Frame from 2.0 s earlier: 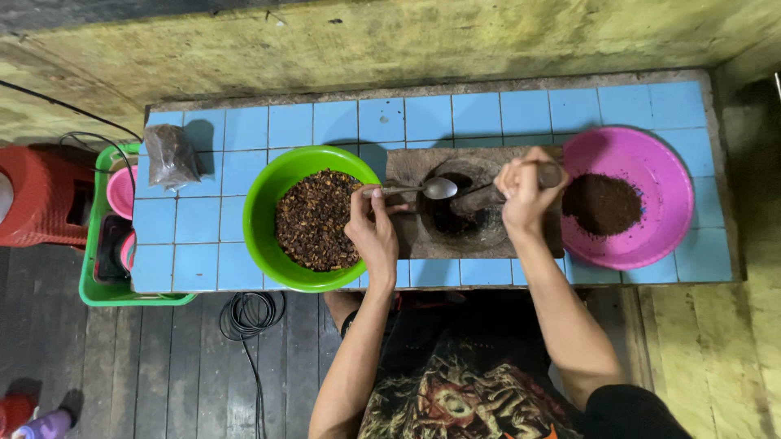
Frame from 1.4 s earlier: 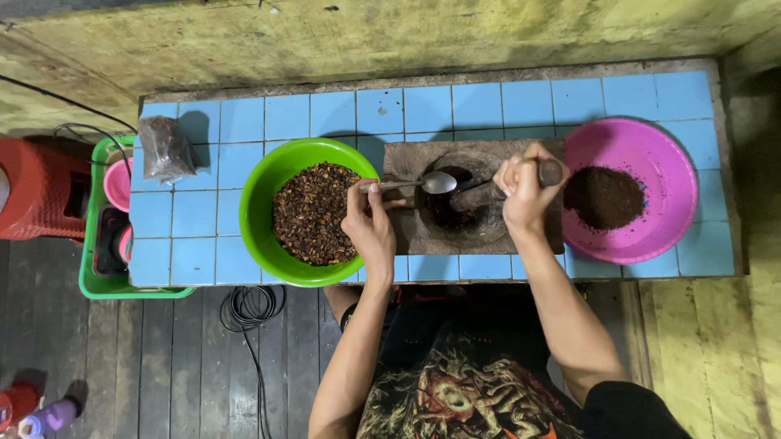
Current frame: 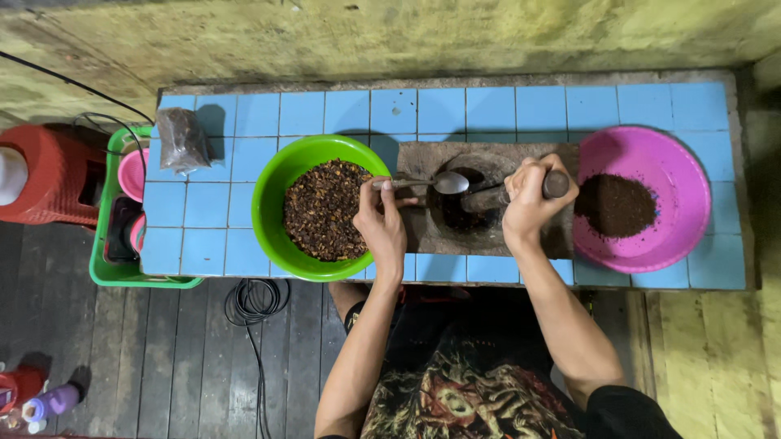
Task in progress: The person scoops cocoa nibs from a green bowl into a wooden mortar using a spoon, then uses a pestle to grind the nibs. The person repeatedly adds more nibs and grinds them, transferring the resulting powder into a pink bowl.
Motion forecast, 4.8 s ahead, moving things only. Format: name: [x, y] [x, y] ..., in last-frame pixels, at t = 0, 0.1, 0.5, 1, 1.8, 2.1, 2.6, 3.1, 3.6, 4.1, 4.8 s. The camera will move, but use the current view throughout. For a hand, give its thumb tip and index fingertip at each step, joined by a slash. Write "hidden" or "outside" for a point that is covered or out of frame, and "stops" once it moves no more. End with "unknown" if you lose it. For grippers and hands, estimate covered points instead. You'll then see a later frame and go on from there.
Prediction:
wooden pestle: [510, 195] [515, 193] [511, 190] [506, 184] [496, 192] [521, 197] [531, 199] [516, 187] [509, 193] [504, 199] [512, 197]
right hand: [527, 161]/[529, 185] [535, 157]/[535, 181] [522, 154]/[522, 178] [503, 157]/[509, 184] [490, 167]/[495, 191] [531, 166]/[537, 196] [546, 170]/[549, 195] [528, 156]/[531, 180] [517, 164]/[522, 188] [514, 171]/[517, 196] [523, 170]/[529, 194]

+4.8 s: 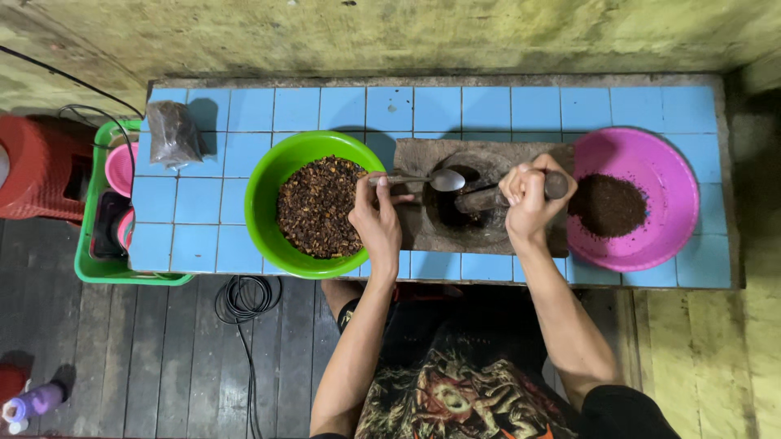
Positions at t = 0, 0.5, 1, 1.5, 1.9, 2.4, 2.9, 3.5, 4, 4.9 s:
wooden pestle: [508, 195] [504, 198] [521, 197] [535, 195] [540, 195] [532, 196] [524, 195] [523, 198] [522, 198] [555, 203]
right hand: [518, 168]/[524, 192] [510, 173]/[516, 199] [560, 169]/[559, 194] [596, 167]/[587, 190] [599, 170]/[592, 193] [586, 168]/[582, 192] [578, 167]/[573, 189] [566, 168]/[561, 193] [562, 170]/[558, 195] [624, 179]/[613, 203]

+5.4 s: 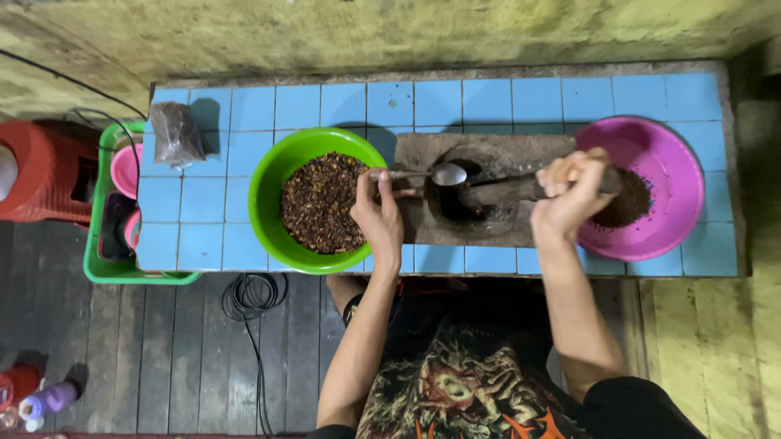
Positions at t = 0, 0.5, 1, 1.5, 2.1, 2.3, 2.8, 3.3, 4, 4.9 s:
wooden pestle: [535, 188] [531, 184] [511, 191] [525, 189] [529, 189] [513, 188] [510, 174] [515, 170] [438, 180] [411, 186]
metal spoon: [422, 174] [420, 175] [421, 173] [424, 172] [423, 174] [421, 174] [427, 173] [433, 175] hidden [438, 176]
left hand: [382, 176]/[389, 171] [380, 177]/[389, 171] [383, 175]/[390, 171] [383, 174]/[390, 169] [384, 174]/[392, 169] [383, 175]/[390, 168] [386, 174]/[391, 167] [397, 169]/[401, 168] [406, 169]/[412, 170] [397, 179]/[400, 170]
right hand: [576, 156]/[578, 180] [568, 150]/[570, 173] [526, 163]/[530, 191] [543, 167]/[546, 190] [567, 160]/[570, 186] [526, 160]/[533, 182] [511, 150]/[517, 157] [518, 161]/[525, 150] [423, 194]/[435, 167] [432, 184]/[420, 164]

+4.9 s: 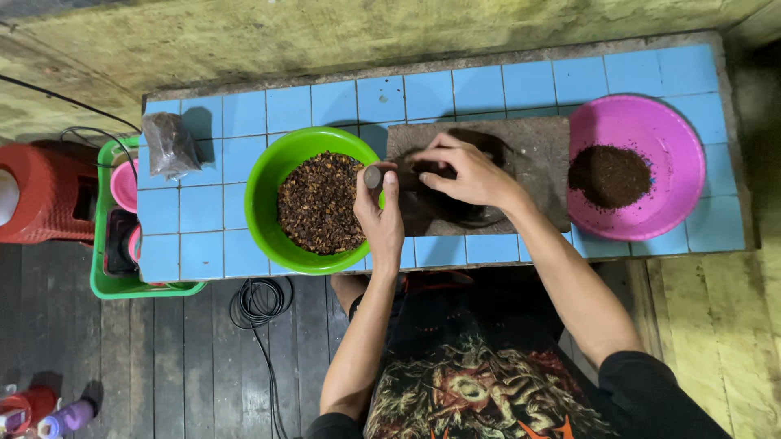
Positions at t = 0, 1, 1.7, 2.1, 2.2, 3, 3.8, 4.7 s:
wooden pestle: [403, 179] [422, 183] [423, 185] [439, 168] [444, 181] [452, 184] [440, 192] [452, 186]
metal spoon: [430, 168] [566, 159] [538, 162] [579, 161] [578, 167] [573, 174] [565, 166] [568, 167]
left hand: [388, 174]/[391, 165] [400, 149]/[406, 168] [384, 148]/[403, 181] [412, 138]/[423, 182] [433, 139]/[440, 180] [437, 155]/[451, 193] [422, 167]/[429, 207] [447, 159]/[459, 194]
right hand: [424, 177]/[411, 158] [607, 124]/[599, 117] [578, 136]/[571, 135] [630, 174]/[622, 166] [629, 184]/[622, 174] [622, 188]/[609, 182] [612, 187]/[593, 179] [614, 186]/[597, 176]

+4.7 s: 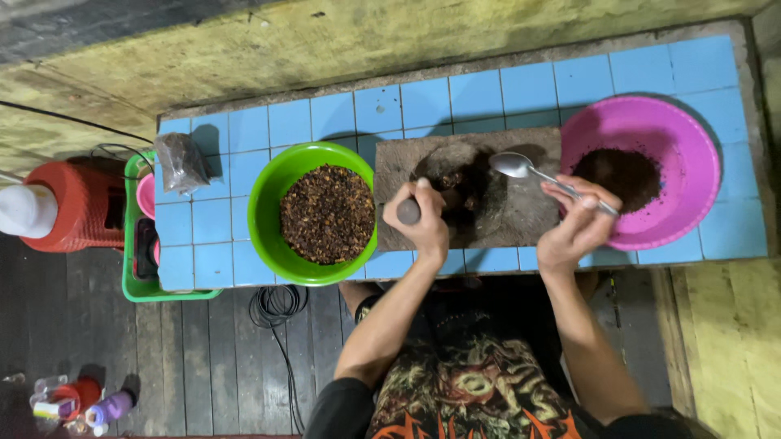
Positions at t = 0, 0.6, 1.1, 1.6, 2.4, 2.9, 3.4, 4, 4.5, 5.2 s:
wooden pestle: [430, 204] [423, 195] [424, 204] [426, 205] [432, 191] [427, 195] [413, 201] [410, 200] [410, 193] [416, 191]
metal spoon: [550, 180] [536, 184] [539, 187] [541, 189] [543, 190] [544, 190] [540, 190] [538, 189] stops
left hand: [423, 177]/[437, 211] [428, 170]/[428, 202] [413, 174]/[430, 205] [421, 170]/[431, 204] [419, 158]/[437, 189] [417, 164]/[432, 194] [392, 171]/[411, 209] [387, 172]/[403, 211] [400, 162]/[410, 200] [410, 160]/[420, 198]
right hand: [595, 201]/[581, 190] [575, 195]/[559, 189] [578, 198]/[561, 192] [584, 203]/[566, 195] [587, 204]/[569, 196] [589, 205]/[570, 197] [582, 203]/[565, 196] [579, 204]/[563, 196] [577, 203]/[561, 195] [572, 202]/[554, 197]

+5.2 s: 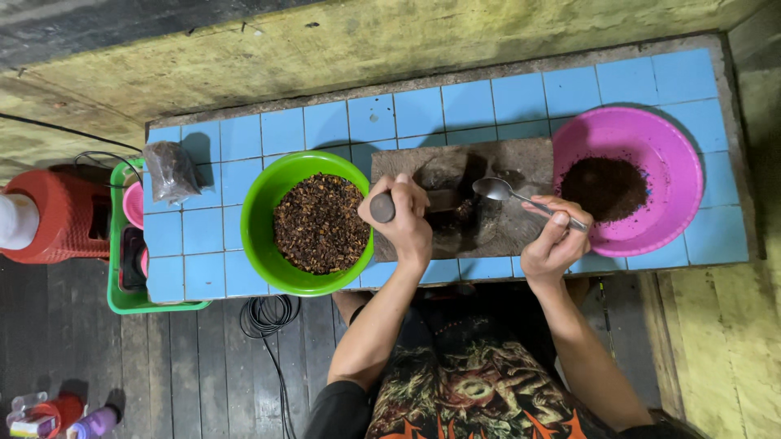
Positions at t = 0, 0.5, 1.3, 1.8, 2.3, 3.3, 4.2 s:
wooden pestle: [415, 202] [409, 209] [413, 216] [399, 220] [405, 213] [424, 213] [417, 215]
left hand: [408, 172]/[418, 209] [393, 180]/[406, 215] [393, 186]/[408, 225] [380, 196]/[392, 235] [394, 186]/[405, 225] [418, 182]/[433, 215] [411, 181]/[421, 217]

